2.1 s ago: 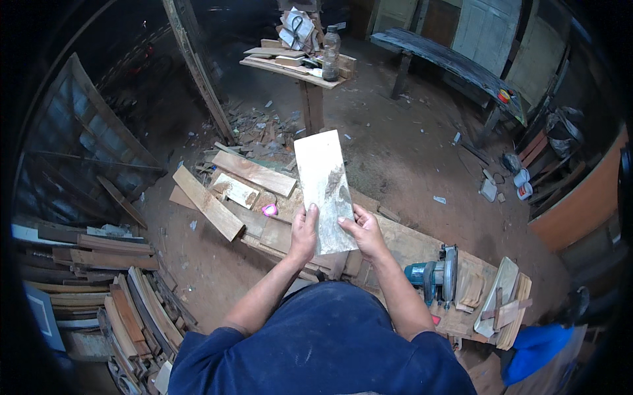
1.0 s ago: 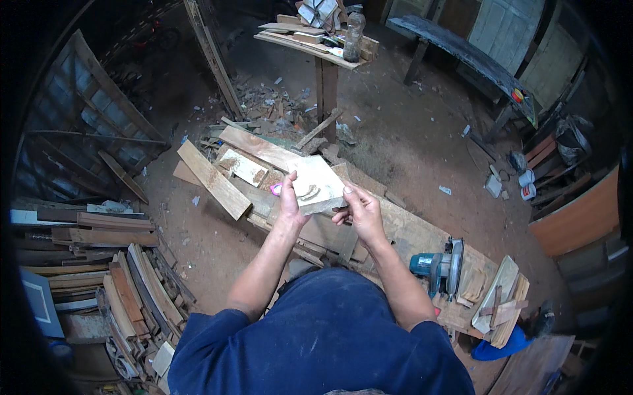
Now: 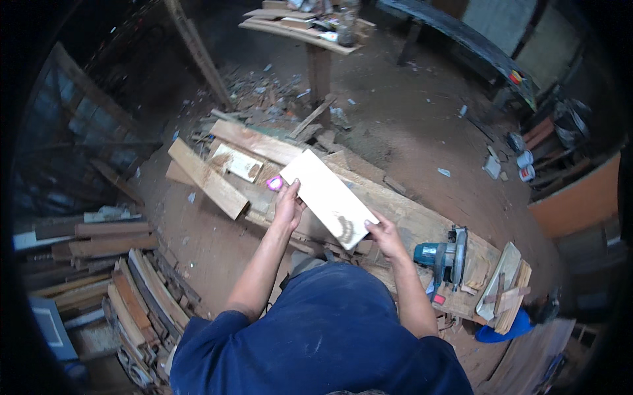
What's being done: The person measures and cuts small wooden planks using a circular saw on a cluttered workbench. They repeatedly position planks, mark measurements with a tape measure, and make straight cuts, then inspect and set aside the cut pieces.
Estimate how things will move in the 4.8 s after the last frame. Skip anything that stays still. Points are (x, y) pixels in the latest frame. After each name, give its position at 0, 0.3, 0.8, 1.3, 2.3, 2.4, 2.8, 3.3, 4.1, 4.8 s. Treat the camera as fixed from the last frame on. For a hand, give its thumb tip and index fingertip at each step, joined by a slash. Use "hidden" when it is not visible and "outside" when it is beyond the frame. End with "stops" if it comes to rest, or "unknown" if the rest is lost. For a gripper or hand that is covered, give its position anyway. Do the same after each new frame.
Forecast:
pale plank with dark curved knot: (328, 197) (327, 228) stops
pink and blue tape measure: (274, 183) (274, 183) (282, 182) (304, 201) (390, 240) (388, 240) (389, 242) (358, 233) (354, 259) (364, 268)
left hand: (299, 182)/(301, 177) (299, 224)/(293, 217) (287, 188)/(277, 184) (311, 214)/(311, 204) (297, 219)/(295, 217) (297, 219)/(295, 217) (299, 219)/(297, 217) (339, 211)/(342, 218) (273, 162)/(275, 164) (228, 161)/(238, 155)
right hand: (364, 222)/(366, 210) (365, 232)/(368, 228) (380, 252)/(387, 247) (314, 231)/(327, 208) (382, 244)/(390, 237) (381, 245)/(389, 238) (381, 246)/(389, 240) (363, 227)/(362, 227) (354, 257)/(356, 261) (368, 262)/(363, 266)

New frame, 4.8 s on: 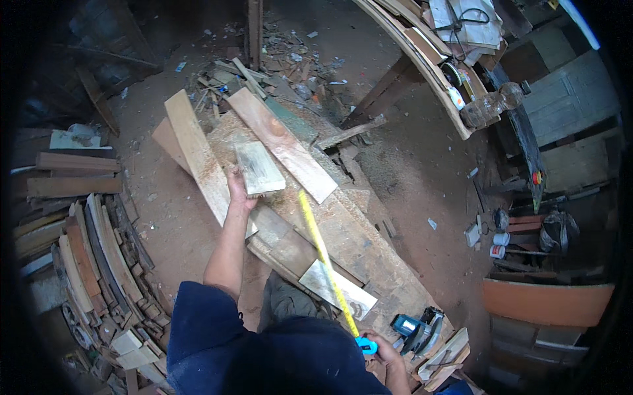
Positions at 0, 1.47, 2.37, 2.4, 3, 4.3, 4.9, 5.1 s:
pale plank with dark curved knot: (337, 290) (337, 290) (337, 290) (337, 290) (333, 283) (320, 216) stops
pale plank with grey stains: (259, 168) (265, 197) (251, 210) (252, 209) (279, 228) (314, 260) (304, 266) (303, 264)
pink and blue tape measure: (367, 346) (349, 321) (382, 322) (382, 322) (375, 333) stops
left hand: (242, 166)/(256, 159) (272, 223)/(267, 206) (245, 228)/(250, 222) (245, 227)/(249, 222) (280, 252)/(273, 230) (273, 285)/(295, 261) (283, 251)/(277, 228) (283, 242)/(269, 224)
right hand: (368, 335)/(359, 334) (343, 321)/(345, 308) (377, 318)/(388, 316) (376, 319)/(388, 317) (345, 305)/(359, 290) (344, 253)/(340, 247) (335, 288)/(342, 285) (331, 280)/(338, 278)

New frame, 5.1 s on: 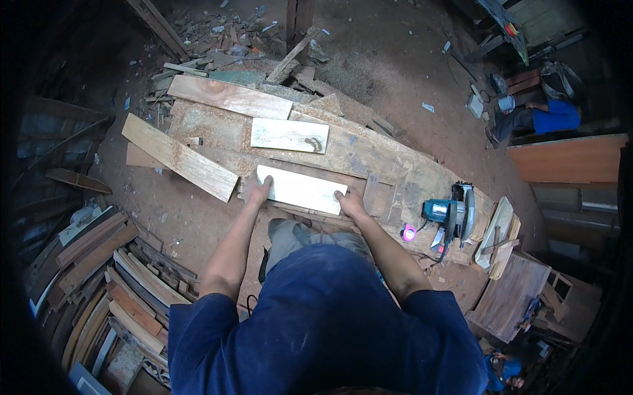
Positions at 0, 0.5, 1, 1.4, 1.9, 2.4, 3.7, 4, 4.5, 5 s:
pale plank with grey stains: (301, 190) (319, 187) (319, 186) (292, 185) (308, 186) (382, 219) (398, 223) (389, 220) (367, 206) (389, 210)
left hand: (271, 177)/(253, 169) (289, 184)/(270, 168) (292, 186)/(272, 172) (255, 174)/(249, 172) (261, 158)/(261, 153) (336, 177)/(334, 180) (368, 205)/(347, 201) (356, 201)/(347, 197) (334, 194)/(325, 190) (353, 203)/(351, 197)
right hand: (336, 193)/(344, 189) (359, 200)/(368, 194) (356, 201)/(376, 190) (357, 200)/(376, 191) (357, 195)/(366, 191) (420, 219)/(412, 221) (416, 226)/(422, 222) (409, 220)/(413, 218) (396, 205)/(399, 202) (421, 213)/(421, 209)

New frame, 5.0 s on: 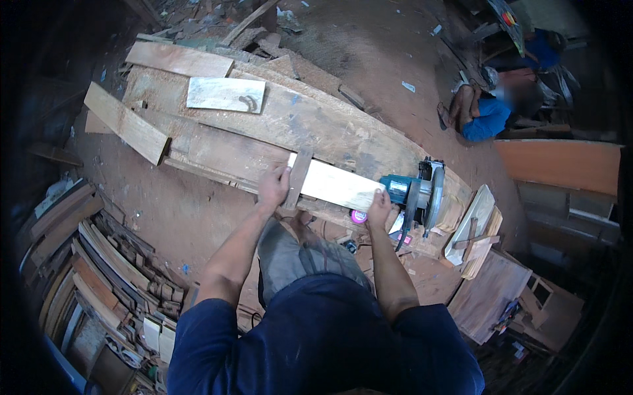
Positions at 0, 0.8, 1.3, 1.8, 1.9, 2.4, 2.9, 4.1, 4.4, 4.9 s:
pink and blue tape measure: (358, 216) (358, 216) (358, 216) (358, 216) (358, 216) (356, 215) (353, 214) (410, 227) stops
left hand: (288, 171)/(288, 165) (285, 165)/(284, 160) (281, 163)/(280, 161) (282, 161)/(279, 158) (281, 160)/(279, 158) (281, 160)/(279, 160) (280, 158)/(278, 159) (309, 169)/(275, 155) (309, 169)/(277, 156) (310, 170)/(281, 156)
right hand: (377, 190)/(378, 187) (334, 208)/(339, 166) (330, 200)/(330, 161) (328, 202)/(328, 160) (327, 201)/(328, 159) (351, 215)/(363, 202) (346, 215)/(361, 205) (330, 204)/(342, 163) (326, 201)/(331, 159) (330, 202)/(334, 163)

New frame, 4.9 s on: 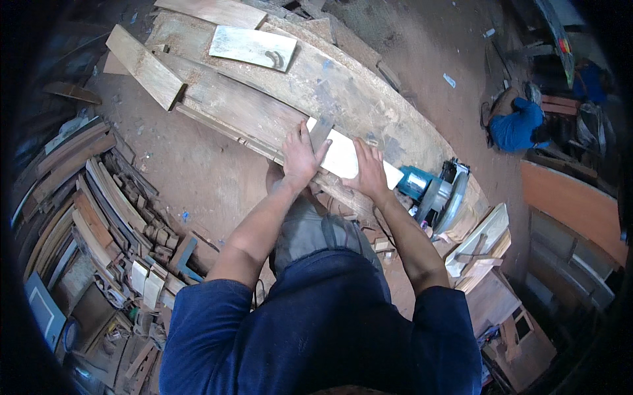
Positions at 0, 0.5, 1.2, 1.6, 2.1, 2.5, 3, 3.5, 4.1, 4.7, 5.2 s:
teal circular saw: (436, 193) (436, 193) (436, 193) (436, 193) (433, 192) (442, 216) (358, 246) (331, 224) (333, 212) (337, 203) (340, 197)
left hand: (329, 142)/(302, 121) (328, 143)/(301, 122) (330, 141)/(302, 117) (303, 116)/(300, 106) (314, 109)/(307, 108) (311, 105)/(304, 104) (313, 102)/(306, 99) (313, 100)/(306, 98) (314, 102)/(306, 102) stops
right hand: (344, 181)/(357, 141) (377, 181)/(392, 180) (375, 176)/(387, 173) (375, 180)/(398, 178) (414, 201)/(426, 200) (442, 235)/(446, 232) (356, 275)/(365, 265) (327, 250)/(335, 242) (330, 238)/(335, 233) (335, 233)/(340, 227) (341, 228)/(345, 222)

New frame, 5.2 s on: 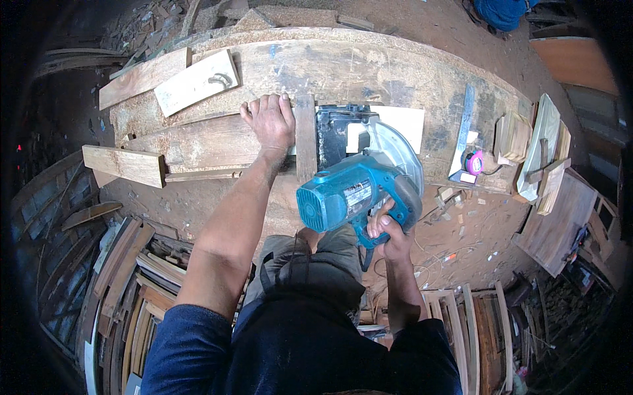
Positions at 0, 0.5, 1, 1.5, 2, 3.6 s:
pale plank with grey stains: (361, 128) (359, 130) (359, 122) (354, 117) hidden (315, 131)
teal circular saw: (363, 183) (362, 172) (362, 157) (361, 142) (369, 113) (473, 117)
short pale wood offcut: hidden hidden hidden (419, 119) (419, 119) (303, 57)
left hand: (284, 97)/(279, 101) (285, 99)/(280, 103) (286, 99)/(283, 104) (284, 100)/(282, 104) (280, 111)/(273, 107) (285, 91)/(273, 50)
right hand: (383, 217)/(385, 206) (388, 206)/(387, 202) (390, 194)/(389, 181) (391, 181)/(391, 164) (379, 146)/(376, 131) (339, 128)/(355, 123)

